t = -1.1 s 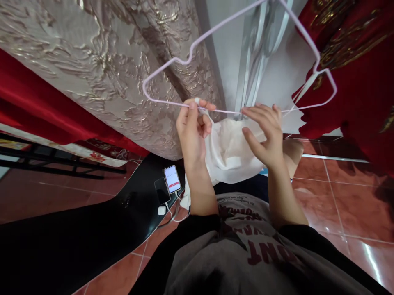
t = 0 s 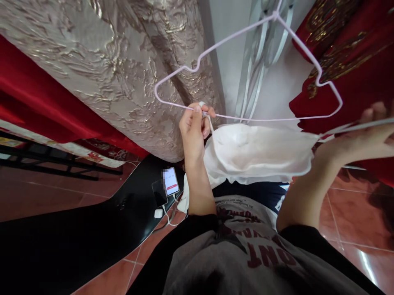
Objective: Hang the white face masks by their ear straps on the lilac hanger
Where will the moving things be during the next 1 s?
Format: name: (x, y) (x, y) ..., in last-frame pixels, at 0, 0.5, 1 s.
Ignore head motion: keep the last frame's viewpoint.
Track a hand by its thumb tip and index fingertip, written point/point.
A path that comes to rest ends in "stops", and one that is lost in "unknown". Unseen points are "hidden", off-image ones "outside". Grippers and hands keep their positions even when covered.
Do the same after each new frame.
lilac clothes hanger: (255, 74) (258, 75) (265, 74)
white mask-like cloth with straps: (259, 153) (232, 152) (236, 154)
left hand: (200, 101)/(207, 113) (187, 114)/(187, 113) (196, 91)/(196, 77)
right hand: outside (256, 124)/(255, 117) (257, 129)/(260, 122)

